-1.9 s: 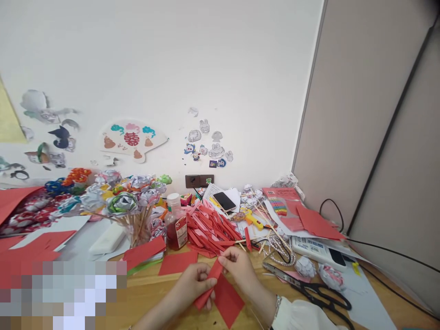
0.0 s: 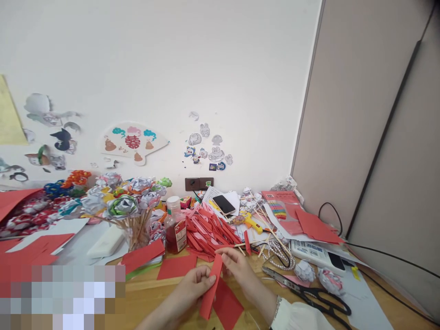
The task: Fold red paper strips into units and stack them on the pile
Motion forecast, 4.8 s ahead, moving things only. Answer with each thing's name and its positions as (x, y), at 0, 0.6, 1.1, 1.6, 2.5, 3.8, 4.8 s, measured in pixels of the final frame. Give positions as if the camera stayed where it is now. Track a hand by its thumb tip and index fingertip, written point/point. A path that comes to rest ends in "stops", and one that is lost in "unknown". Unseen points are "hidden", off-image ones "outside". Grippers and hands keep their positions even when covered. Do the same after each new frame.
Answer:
red paper strip: (212, 287) (214, 282) (212, 294) (205, 286) (206, 291) stops
left hand: (218, 275)/(216, 283) (222, 281)/(220, 296) (220, 283)/(221, 276) (212, 269)/(216, 264) (214, 271)/(216, 275) (216, 271)/(220, 271) (214, 268)/(217, 270)
right hand: (223, 255)/(218, 254) (222, 255)/(228, 266) (215, 268)/(219, 273) (216, 267)/(215, 266) (214, 269)/(219, 271) (217, 263)/(220, 280) (214, 270)/(220, 285)

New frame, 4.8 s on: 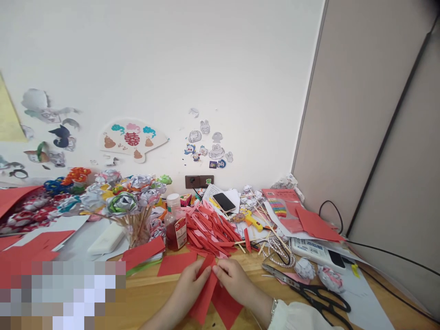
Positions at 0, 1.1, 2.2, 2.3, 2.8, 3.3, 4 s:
red paper strip: (206, 291) (218, 302) (219, 302) (219, 301) (219, 304) (219, 304) (219, 308)
left hand: (214, 265)/(217, 267) (216, 268)/(214, 279) (216, 269)/(213, 283) (217, 269)/(214, 282) (219, 269)/(212, 284) (219, 272)/(213, 285) (220, 275)/(211, 290)
right hand: (213, 266)/(220, 281) (214, 278)/(226, 285) (217, 272)/(226, 281) (217, 272)/(226, 282) (219, 276)/(227, 282) (220, 277)/(228, 284) (213, 288)/(226, 291)

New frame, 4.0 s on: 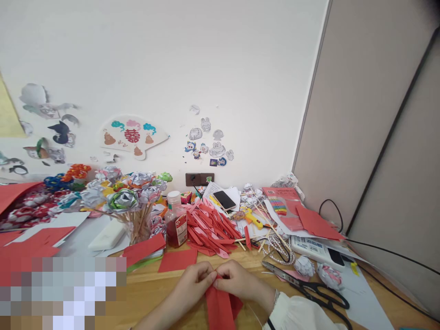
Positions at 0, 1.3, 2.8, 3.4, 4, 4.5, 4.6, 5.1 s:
red paper strip: (219, 304) (220, 299) (210, 281) (208, 283) (206, 294) stops
left hand: (220, 272)/(211, 287) (213, 282)/(203, 285) (219, 268)/(221, 273) (220, 270)/(225, 276) (217, 273)/(221, 282) (218, 278)/(223, 285) (219, 278)/(223, 287) (217, 274)/(218, 282)
right hand: (213, 284)/(225, 288) (214, 279)/(229, 285) (221, 265)/(222, 279) (221, 263)/(221, 279) (216, 278)/(222, 285) (218, 272)/(224, 283) stops

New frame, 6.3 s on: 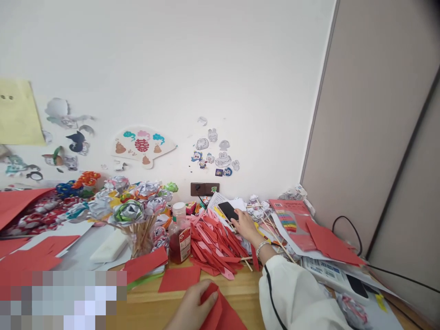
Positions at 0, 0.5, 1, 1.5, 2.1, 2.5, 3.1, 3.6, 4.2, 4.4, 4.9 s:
red paper strip: (212, 309) (214, 308) (216, 309) (208, 306) (215, 310) (218, 313) (216, 308) (217, 308) (218, 310) (218, 310) (220, 315)
left hand: (217, 292)/(217, 301) (218, 296)/(215, 308) (218, 296)/(214, 308) (213, 279)/(211, 287) (210, 269)/(213, 284) (217, 283)/(217, 290) (211, 270)/(217, 285) (215, 279)/(215, 287) (216, 283)/(214, 287) (218, 285)/(214, 287) (218, 287)/(213, 296)
right hand: (233, 219)/(235, 211) (242, 217)/(237, 212) (242, 217)/(237, 213) (218, 267)/(219, 274) (220, 283)/(221, 292) (218, 285)/(223, 291) (220, 281)/(222, 290) (221, 282)/(221, 290) (219, 280)/(220, 288) (219, 281)/(220, 290) (218, 286)/(220, 295)

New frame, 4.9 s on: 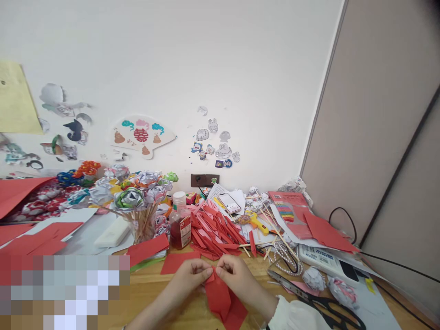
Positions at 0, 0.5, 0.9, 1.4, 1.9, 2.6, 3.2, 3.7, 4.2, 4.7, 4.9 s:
red paper strip: (218, 294) (216, 299) (215, 294) (215, 294) (213, 274) (213, 264) (214, 268) (215, 274) (216, 275) stops
left hand: (216, 269)/(212, 278) (215, 270)/(210, 280) (215, 266)/(210, 277) (214, 264)/(210, 275) (208, 256)/(204, 265) (208, 256)/(205, 254) (210, 256)/(208, 263) (215, 265)/(212, 268) (216, 264)/(212, 269) (218, 267)/(213, 276) (217, 265)/(210, 276)
right hand: (216, 269)/(219, 277) (217, 271)/(219, 278) (214, 273)/(216, 281) (214, 271)/(214, 282) (217, 265)/(217, 273) (222, 257)/(219, 257) (226, 257)/(219, 258) (218, 266)/(215, 270) (218, 266)/(217, 270) (215, 268)/(216, 274) (219, 266)/(220, 273)

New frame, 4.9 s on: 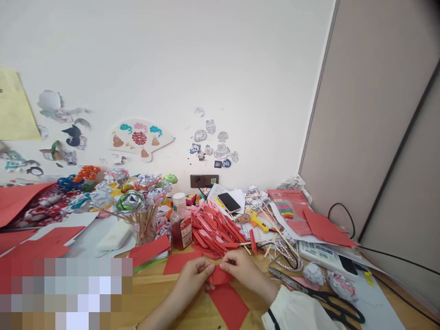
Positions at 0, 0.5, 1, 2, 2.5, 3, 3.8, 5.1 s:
red paper strip: (219, 276) (220, 272) (219, 276) (218, 266) (219, 266) (216, 261) (218, 263) (218, 268)
left hand: (218, 264)/(212, 275) (216, 262)/(211, 272) (217, 267)/(212, 278) (213, 257)/(211, 258) (214, 261)/(213, 263) (212, 258)/(211, 255) (213, 256)/(210, 259) (214, 262)/(211, 269)
right hand: (220, 265)/(221, 272) (226, 261)/(229, 267) (226, 262)/(232, 271) (218, 270)/(219, 269) (221, 264)/(224, 268) (225, 260)/(221, 260) (225, 258)/(220, 259) (225, 263)/(225, 267)

